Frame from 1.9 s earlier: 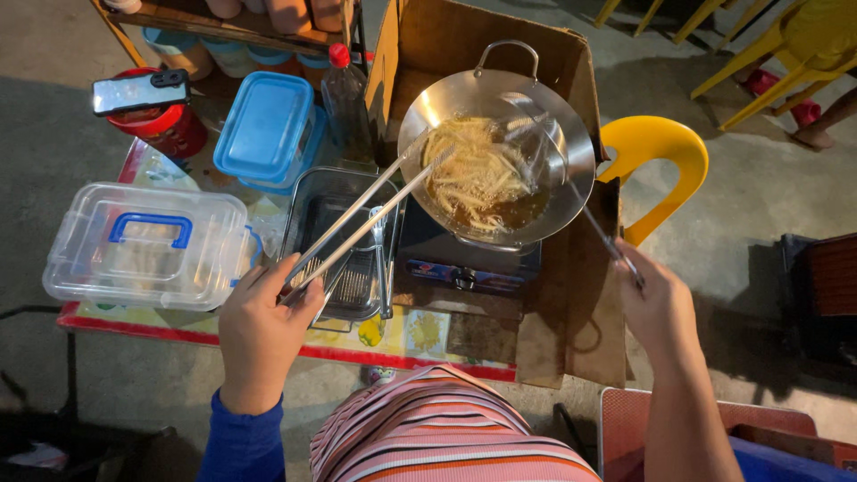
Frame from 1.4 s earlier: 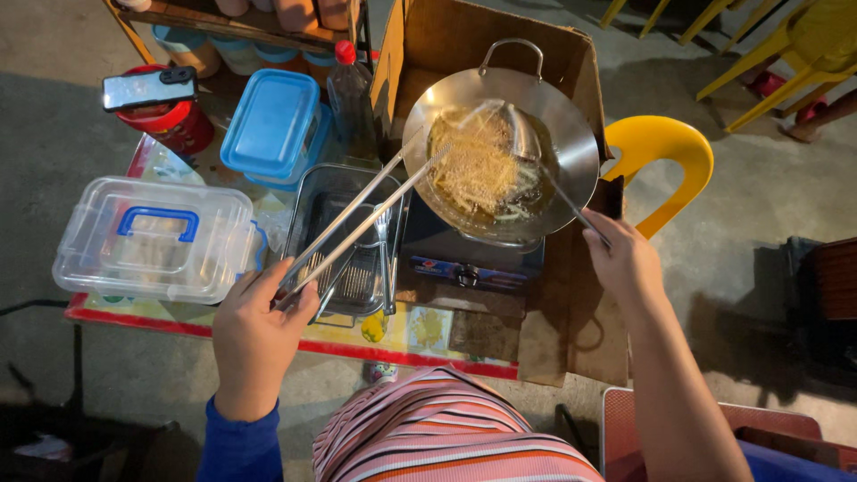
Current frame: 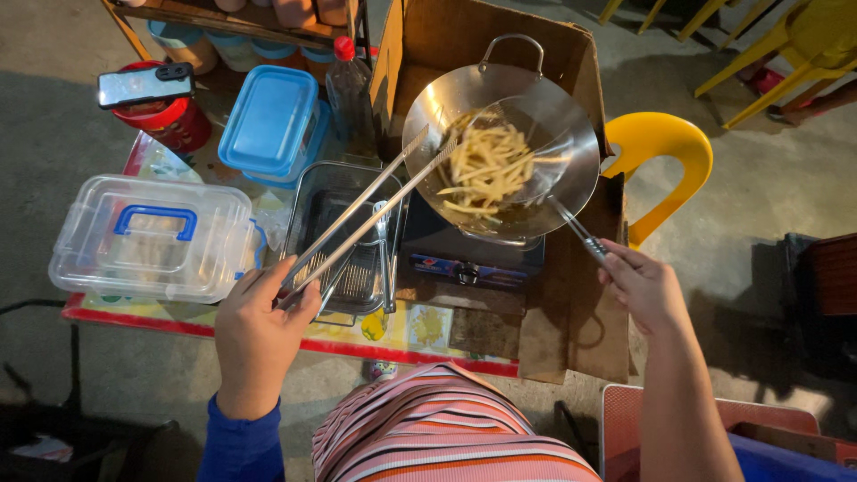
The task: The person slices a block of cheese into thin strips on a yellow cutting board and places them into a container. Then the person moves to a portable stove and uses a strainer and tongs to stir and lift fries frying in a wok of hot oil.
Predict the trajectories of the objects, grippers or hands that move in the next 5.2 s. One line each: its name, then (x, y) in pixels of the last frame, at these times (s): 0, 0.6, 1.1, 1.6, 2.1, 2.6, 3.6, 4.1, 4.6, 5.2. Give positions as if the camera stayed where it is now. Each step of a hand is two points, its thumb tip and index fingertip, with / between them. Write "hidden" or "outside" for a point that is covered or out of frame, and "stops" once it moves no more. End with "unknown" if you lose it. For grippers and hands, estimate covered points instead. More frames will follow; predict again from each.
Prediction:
wire strainer with metal handle: (520, 158) (564, 139) (514, 160) (524, 154) (540, 146) (538, 159) (574, 117) (545, 147) (511, 156) (537, 142)
left hand: (313, 284)/(291, 259) (324, 280)/(304, 256) (320, 281)/(300, 257) (322, 282)/(302, 257) (323, 284)/(302, 260) (316, 286)/(296, 258) (325, 286)/(305, 260) (331, 272)/(312, 247) (319, 276)/(300, 251) (329, 280)/(311, 254)
right hand: (609, 257)/(600, 244) (618, 257)/(625, 229) (585, 270)/(586, 247) (593, 267)/(596, 246) (601, 264)/(607, 242) (607, 276)/(609, 253) (621, 252)/(631, 231) (588, 262)/(595, 242) (586, 272)/(585, 252) (603, 282)/(613, 257)

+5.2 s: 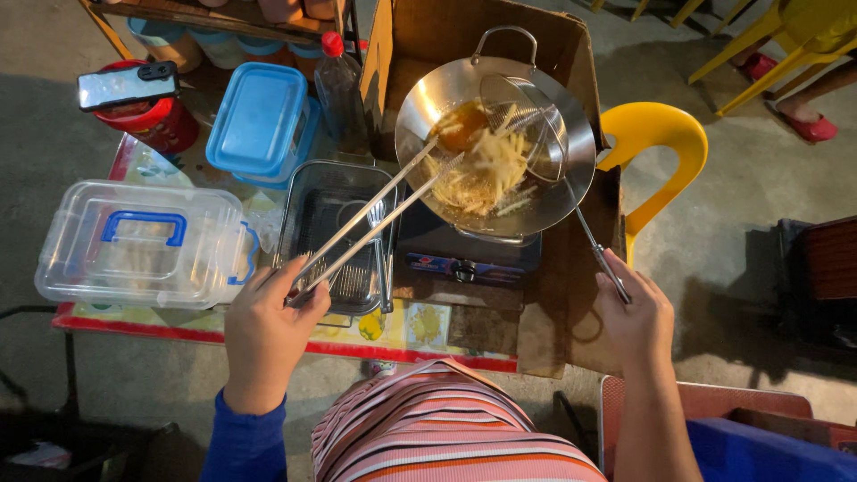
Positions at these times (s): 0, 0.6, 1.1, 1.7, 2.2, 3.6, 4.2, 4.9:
wire strainer with metal handle: (533, 137) (550, 126) (551, 131) (518, 157) (505, 157) (526, 167) (506, 134) (560, 114)
batch of fries: (482, 171) (480, 168) (480, 168) (474, 164) (475, 156) (474, 154) stops
left hand: (323, 285)/(303, 259) (326, 286)/(307, 259) (328, 281)/(309, 254) (320, 292)/(300, 264) (325, 293)/(305, 265) (324, 281)/(307, 256) (304, 291)/(286, 266) (316, 291)/(296, 265)
right hand: (601, 278)/(611, 252) (610, 282)/(622, 258) (609, 282)/(621, 256) (603, 262)/(607, 241) (586, 258)/(589, 237) (587, 281)/(591, 260) (575, 261)/(583, 237) (604, 241)/(610, 217)

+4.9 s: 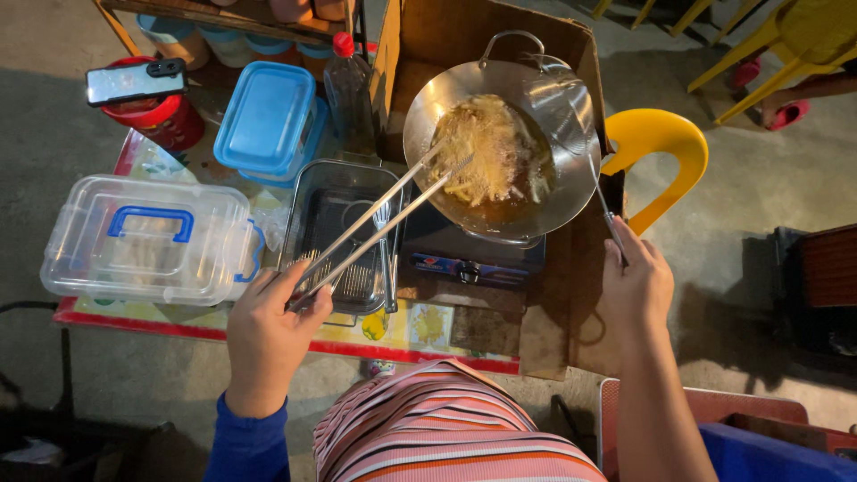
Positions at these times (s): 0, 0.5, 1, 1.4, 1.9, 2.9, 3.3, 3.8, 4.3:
long metal tongs: (380, 220) (371, 219) (370, 218) (380, 213) (370, 224) (422, 244) (426, 253) (405, 243) (382, 227)
wire strainer with metal handle: (568, 118) (505, 135) (515, 141) (522, 141) (487, 162) (591, 121) (556, 149) (538, 132) (552, 132)
batch of fries: (487, 150) (469, 154) (480, 164) (482, 179) (485, 158) (509, 158) (505, 157) (506, 168) (490, 182)
left hand: (326, 288)/(306, 263) (318, 289)/(298, 264) (318, 283)/(299, 258) (323, 278)/(304, 252) (318, 288)/(300, 260) (378, 315)/(358, 291) (387, 323)/(366, 301) (365, 313)/(342, 290) (335, 293)/(314, 267)
right hand: (609, 244)/(616, 220) (575, 251)/(579, 230) (595, 278)/(604, 252) (600, 290)/(609, 264) (576, 283)/(580, 260) (635, 261)/(641, 235) (605, 260)/(608, 233) (607, 269)/(611, 242) (602, 264)/(607, 240)

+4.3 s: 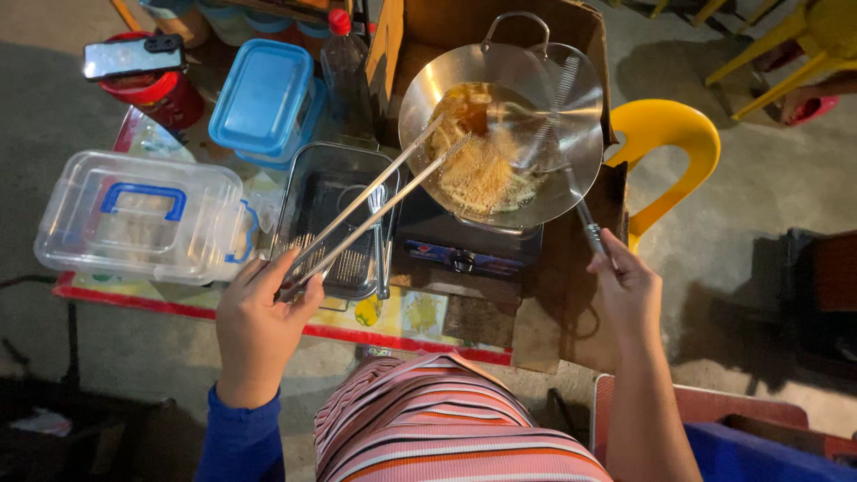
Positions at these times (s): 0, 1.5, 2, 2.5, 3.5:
long metal tongs: (368, 210) (369, 194) (364, 197) (354, 200) (365, 201)
wire strainer with metal handle: (552, 120) (518, 136) (567, 96) (509, 129) (520, 132)
batch of fries: (482, 169) (476, 138) (479, 140) (457, 155) (477, 165)
left hand: (318, 276)/(297, 249) (308, 256)/(292, 226) (303, 258)/(286, 229) (294, 263)/(275, 235) (307, 262)/(290, 234)
right hand: (598, 258)/(604, 234) (576, 277)/(583, 252) (600, 234)/(609, 208) (584, 260)/(588, 239) (594, 295)/(601, 269)

